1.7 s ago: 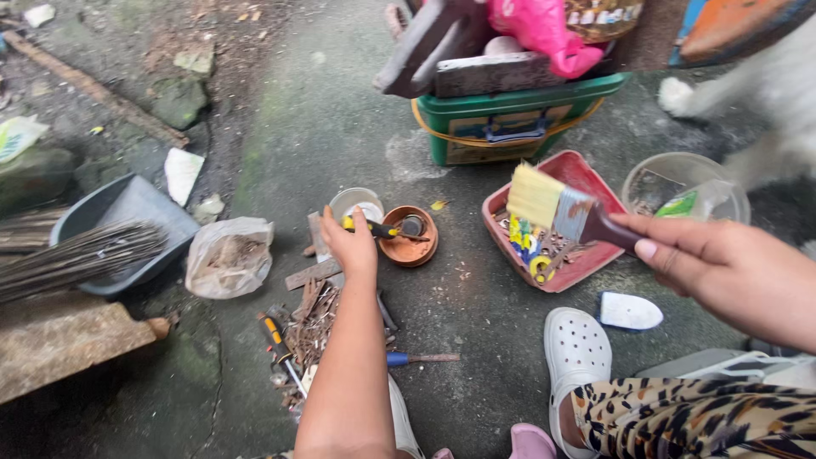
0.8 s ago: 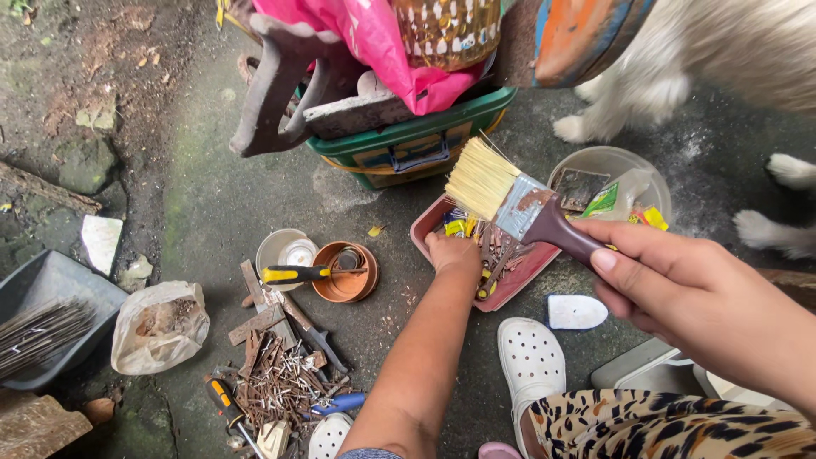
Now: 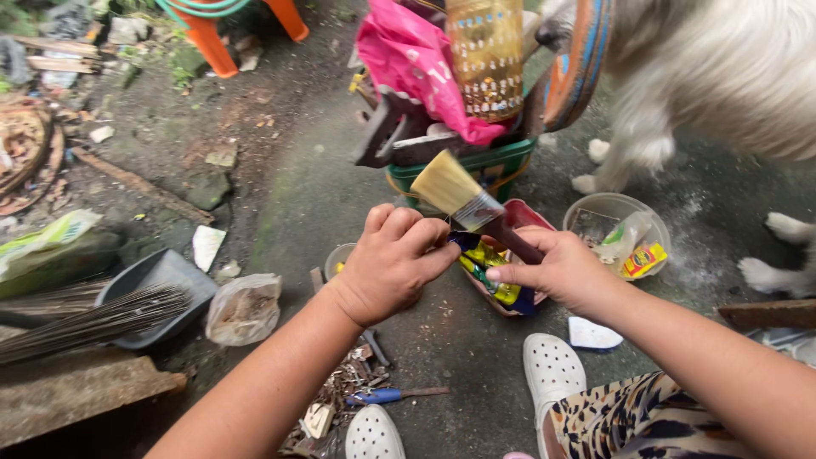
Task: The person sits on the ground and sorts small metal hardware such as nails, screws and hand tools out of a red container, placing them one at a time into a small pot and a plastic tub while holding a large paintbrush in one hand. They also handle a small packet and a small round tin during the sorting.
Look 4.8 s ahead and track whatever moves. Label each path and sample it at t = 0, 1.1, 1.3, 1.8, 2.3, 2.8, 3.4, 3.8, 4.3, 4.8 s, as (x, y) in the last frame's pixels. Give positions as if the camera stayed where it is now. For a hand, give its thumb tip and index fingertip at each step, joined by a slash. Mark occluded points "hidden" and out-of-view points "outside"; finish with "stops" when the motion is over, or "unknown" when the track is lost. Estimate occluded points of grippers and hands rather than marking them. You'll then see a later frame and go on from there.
large paintbrush with maroon handle: (478, 212) (381, 200) (389, 187) (414, 159) (414, 199) (403, 218) (430, 177) (405, 198) (378, 185) (508, 219)
yellow and blue packet: (491, 272) (343, 339) (343, 334) (358, 305) (369, 326) (356, 345) (382, 313) (379, 310) (356, 286) (396, 277)
left hand: (438, 261)/(459, 245) (367, 316)/(364, 321) (361, 316)/(356, 324) (383, 329)/(398, 306) (393, 329)/(384, 293) (354, 322)/(336, 325) (392, 323)/(402, 307) (403, 349)/(405, 320) (370, 294)/(372, 278) (397, 279)/(390, 276)
right hand: (499, 275)/(492, 253) (383, 271)/(391, 274) (391, 267)/(403, 270) (418, 246)/(433, 251) (411, 275)/(406, 261) (398, 301)/(402, 293) (414, 270)/(419, 271) (401, 281)/(410, 275) (371, 259)/(376, 235) (529, 274)/(528, 255)

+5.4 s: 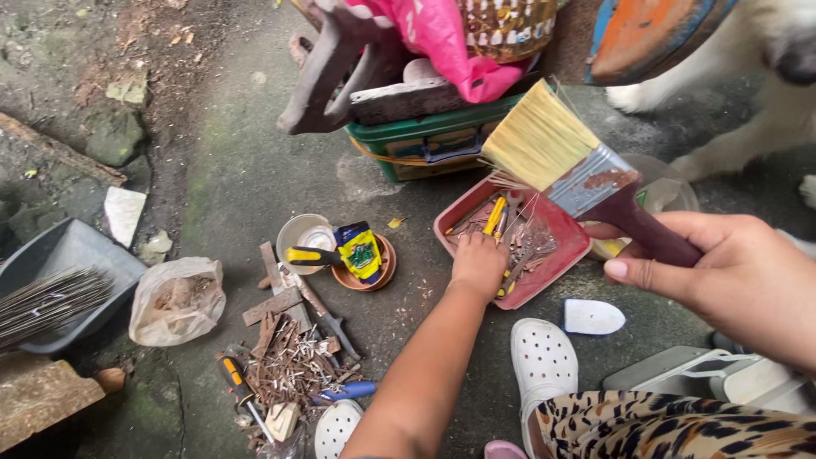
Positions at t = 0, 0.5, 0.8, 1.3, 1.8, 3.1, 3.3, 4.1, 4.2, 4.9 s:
large paintbrush with maroon handle: (592, 182) (568, 195) (499, 296) (442, 337) (411, 344) (442, 332) (442, 318) (445, 354) (436, 326) (433, 304)
blue and white tape roll: (481, 262) (494, 232) (445, 279) (311, 455) outside (319, 363) (327, 346) (354, 316) (349, 305) (356, 308)
left hand: (495, 260)/(496, 250) (482, 227)/(490, 211) (420, 226)/(457, 220) (298, 315)/(367, 265) (249, 338)/(333, 283) (297, 281)/(342, 262) (314, 288)/(338, 248) (356, 277)/(358, 236) (343, 274)/(347, 234) (368, 288)/(367, 252)
right hand: (612, 271)/(602, 241) (599, 262)/(598, 240) (568, 336)/(530, 291) (499, 412)/(464, 346) (484, 417)/(440, 348) (500, 381)/(471, 326) (511, 364)/(490, 311) (504, 378)/(469, 333) (495, 366)/(467, 320) (485, 361)/(459, 308)

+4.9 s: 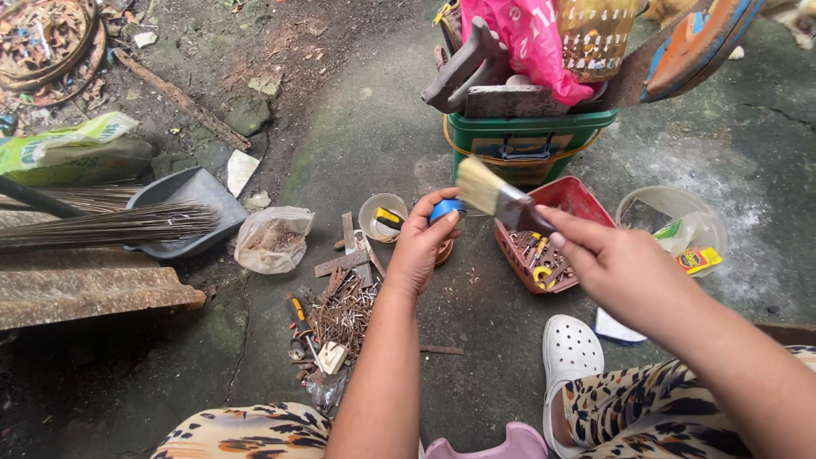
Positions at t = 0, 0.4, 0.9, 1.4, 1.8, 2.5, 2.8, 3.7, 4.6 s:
large paintbrush with maroon handle: (513, 205) (495, 234) (472, 220) (475, 238) (510, 189) (631, 211) (616, 218) (600, 194) (555, 108)
blue and white tape roll: (446, 213) (436, 201) (419, 203) (415, 215) (411, 209) (443, 241) (443, 241) hidden hidden
yellow spool of white thread tape: (542, 275) (542, 275) (542, 275) (542, 275) (542, 275) (542, 275) (543, 259) (550, 181) (529, 200)
left hand: (451, 212)/(454, 189) (431, 190)/(440, 177) (389, 185)/(408, 170) (385, 188)/(423, 190) (417, 208)/(417, 199) (506, 236)/(511, 229) (553, 262)/(560, 248) (540, 206)/(529, 187) (503, 216)/(502, 176)
right hand: (545, 249)/(530, 215) (542, 275)/(514, 242) (502, 279)/(483, 233) (512, 273)/(492, 237) (560, 236)/(539, 203) (689, 252)/(667, 225) (699, 269)/(675, 242) (649, 239)/(624, 204) (557, 207)/(554, 175)

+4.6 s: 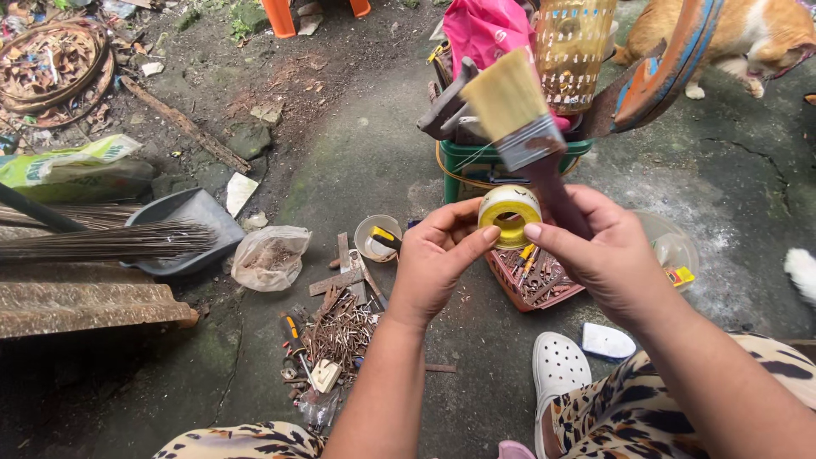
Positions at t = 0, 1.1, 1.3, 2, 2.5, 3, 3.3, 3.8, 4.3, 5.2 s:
large paintbrush with maroon handle: (530, 144) (507, 175) (468, 265) (553, 147) (540, 155) (544, 173) (567, 185) (544, 171) (523, 179) (562, 178)
yellow spool of white thread tape: (509, 218) (425, 202) (404, 204) (472, 197) (500, 230) (505, 233) (514, 237) (504, 216) (493, 225) (509, 218)
clear labelled tape cover ring: (509, 208) (433, 203) (411, 202) (471, 191) (497, 224) (501, 235) (511, 240) (498, 215) (488, 223) (455, 219)
left hand: (489, 234)/(488, 201) (402, 200)/(439, 195) (382, 202)/(411, 193) (457, 205)/(457, 185) (474, 249)/(485, 225) (499, 282)/(479, 255) (500, 288)/(489, 246) (494, 229)/(500, 179) (479, 242)/(475, 228) (460, 222)/(457, 184)
right hand: (535, 226)/(532, 199) (530, 245)/(528, 193) (523, 308)/(492, 260) (544, 212)/(539, 195) (534, 229)/(515, 226) (543, 241)/(505, 212) (550, 258)/(518, 211) (529, 227)/(515, 215) (514, 246)/(501, 222) (527, 231)/(518, 189)

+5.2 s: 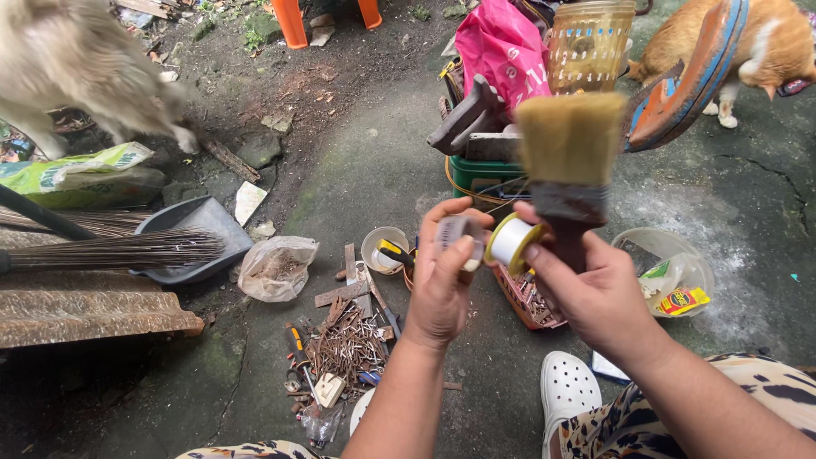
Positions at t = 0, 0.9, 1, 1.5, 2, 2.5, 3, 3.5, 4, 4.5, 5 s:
large paintbrush with maroon handle: (569, 201) (577, 269) (595, 255) (565, 266) (540, 178) (493, 194) (488, 313) (492, 303) (475, 173) (500, 200) (506, 189)
yellow spool of white thread tape: (514, 244) (487, 259) (464, 250) (440, 247) (496, 233) (480, 245) (463, 257) (475, 258) (458, 235) (462, 252) (475, 242)
clear labelled tape cover ring: (459, 241) (444, 257) (419, 250) (401, 252) (435, 255) (455, 265) (444, 279) (459, 270) (428, 266) (446, 237) (471, 236)
left hand: (464, 245)/(462, 204) (476, 275)/(472, 243) (451, 273)/(446, 234) (432, 267)/(423, 231) (428, 257)/(448, 209) (421, 232)/(467, 236) (445, 251)/(465, 257) (432, 226)/(474, 253) (389, 226)/(442, 237) (419, 237)/(440, 208) (484, 258)/(474, 210)
right hand: (532, 254)/(524, 211) (630, 304)/(616, 271) (627, 296)/(606, 263) (590, 305)/(577, 273) (525, 247)/(521, 235) (498, 250)/(501, 240) (525, 337)/(475, 282) (555, 327)/(516, 296) (477, 239)/(472, 229) (491, 263)/(482, 232) (501, 255)/(495, 225)

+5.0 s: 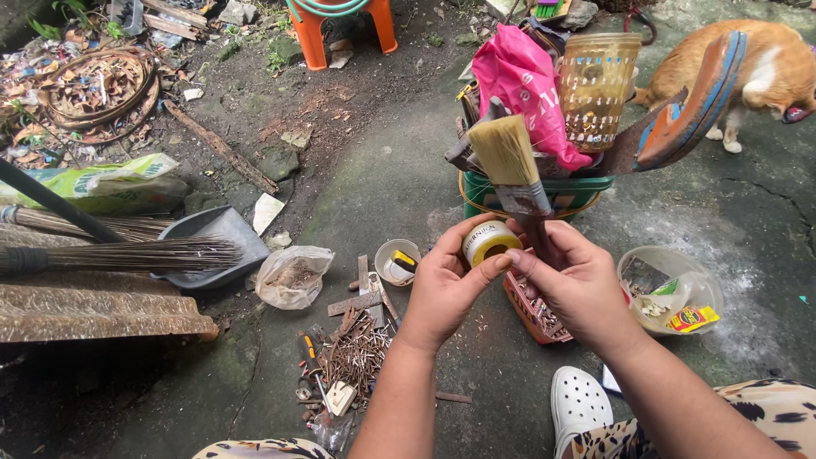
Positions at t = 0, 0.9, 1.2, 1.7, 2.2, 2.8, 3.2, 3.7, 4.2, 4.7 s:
large paintbrush with maroon handle: (523, 198) (494, 226) (479, 302) (508, 278) (538, 213) (533, 210) (551, 186) (565, 167) (567, 173) (621, 244)
yellow spool of white thread tape: (492, 246) (458, 252) (425, 237) (441, 241) (511, 288) (511, 294) (531, 285) (552, 273) (534, 274) (482, 249)
clear labelled tape cover ring: (488, 241) (463, 252) (426, 237) (441, 241) (511, 292) (511, 298) (537, 285) (551, 274) (533, 277) (481, 255)
left hand: (502, 261)/(492, 216) (442, 238)/(439, 235) (401, 222)/(428, 215) (420, 238)/(453, 230) (498, 252)/(512, 286) (499, 258)/(512, 291) (515, 254)/(544, 258) (511, 257)/(555, 246) (492, 257)/(532, 248) (426, 230)/(486, 218)
right hand: (516, 259)/(511, 232) (529, 268)/(520, 235) (523, 335)/(506, 302) (543, 299)/(534, 275) (552, 286)/(537, 255) (546, 283)/(529, 257) (555, 257)/(542, 236) (562, 238)/(551, 231) (580, 239)/(558, 217) (661, 277)/(629, 256)

